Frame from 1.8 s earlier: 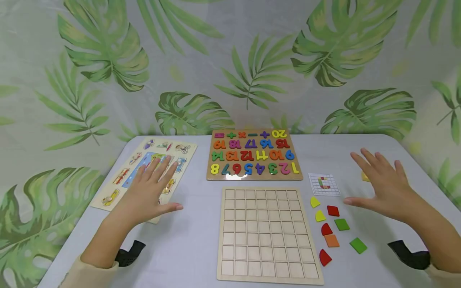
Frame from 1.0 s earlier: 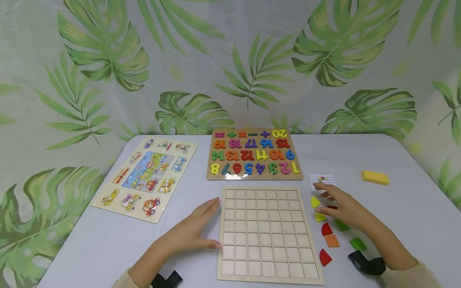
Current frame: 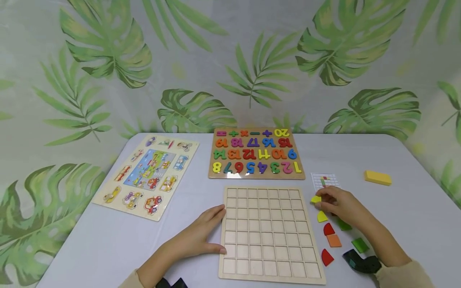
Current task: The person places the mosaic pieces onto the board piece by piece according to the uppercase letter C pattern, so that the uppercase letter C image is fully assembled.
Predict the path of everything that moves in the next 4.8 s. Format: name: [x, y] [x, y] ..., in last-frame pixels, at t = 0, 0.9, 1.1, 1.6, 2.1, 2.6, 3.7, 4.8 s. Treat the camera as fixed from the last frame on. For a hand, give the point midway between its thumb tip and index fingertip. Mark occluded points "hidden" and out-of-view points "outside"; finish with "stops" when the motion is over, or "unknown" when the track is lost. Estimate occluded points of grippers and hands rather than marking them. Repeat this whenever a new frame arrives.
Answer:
yellow quarter-circle tile: [316, 199] [261, 189] [256, 199] [254, 202] stops
red square tile: [336, 211] [336, 211] [336, 211] [336, 211] [336, 211] [336, 211] [334, 208] [284, 187]
right hand: [317, 200] [264, 190] [258, 198] [256, 200] [256, 203] [276, 192] [331, 207] [287, 189]

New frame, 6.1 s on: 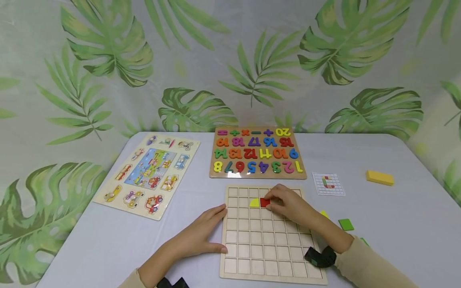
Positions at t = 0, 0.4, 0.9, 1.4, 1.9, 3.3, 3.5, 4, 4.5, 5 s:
yellow quarter-circle tile: [324, 214] [323, 214] [322, 214] [322, 214] [320, 216] [278, 195] [277, 201] stops
right hand: [267, 202] [271, 200] [306, 202] [317, 213] [318, 214] [278, 196] [275, 201] [275, 202] [288, 195] [335, 204]

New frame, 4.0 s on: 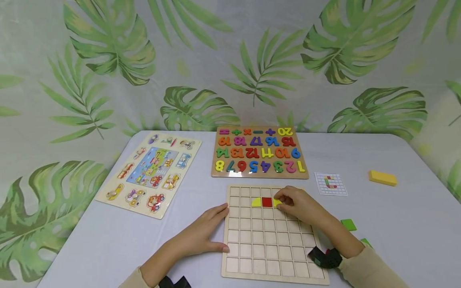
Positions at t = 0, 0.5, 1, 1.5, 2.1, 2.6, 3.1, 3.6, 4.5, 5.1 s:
green square tile: [349, 225] [349, 225] [349, 225] [347, 225] [340, 211] [307, 197] [267, 204] [263, 213] [257, 212] [256, 212]
right hand: [277, 202] [290, 195] [337, 204] [344, 224] [338, 211] [308, 199] [268, 204] [263, 212] [260, 211] [277, 205]

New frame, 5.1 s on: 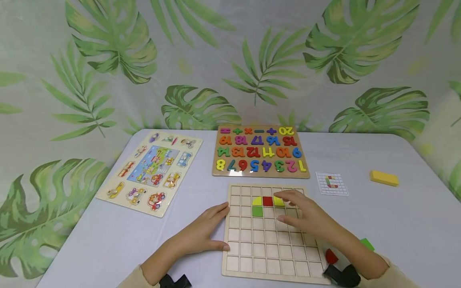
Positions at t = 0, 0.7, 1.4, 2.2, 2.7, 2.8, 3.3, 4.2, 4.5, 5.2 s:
green square tile: [367, 244] [367, 244] [364, 245] [345, 235] [295, 226] [285, 226] [262, 223] [258, 223] stops
right hand: [278, 205] [346, 224] [356, 241] [344, 235] [296, 226] [286, 227] [263, 223] [261, 224] [273, 218] [332, 221]

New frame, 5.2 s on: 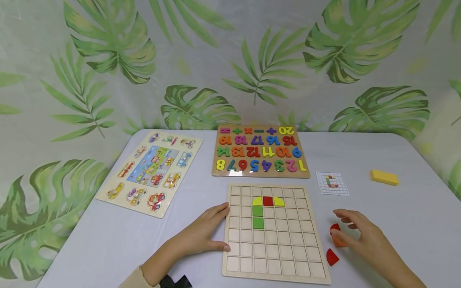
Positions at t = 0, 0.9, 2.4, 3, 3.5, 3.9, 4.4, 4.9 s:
red quarter-circle tile: [335, 228] [330, 228] [259, 235] stops
right hand: [332, 221] [328, 227] [262, 236] [262, 237] [274, 231] [311, 226] [337, 237] [339, 238]

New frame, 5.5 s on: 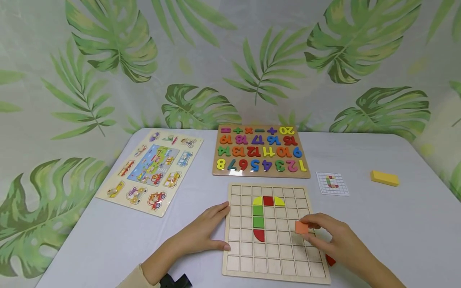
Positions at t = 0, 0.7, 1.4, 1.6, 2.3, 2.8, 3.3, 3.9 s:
orange square tile: [302, 228] [273, 236] stops
red quarter-circle tile: [330, 260] [330, 260] [330, 260] [330, 260] [330, 260] [333, 255] [330, 247] [299, 234]
right hand: [303, 229] [274, 236] [276, 238] [287, 235] [326, 253] [330, 255] [326, 246] [296, 234]

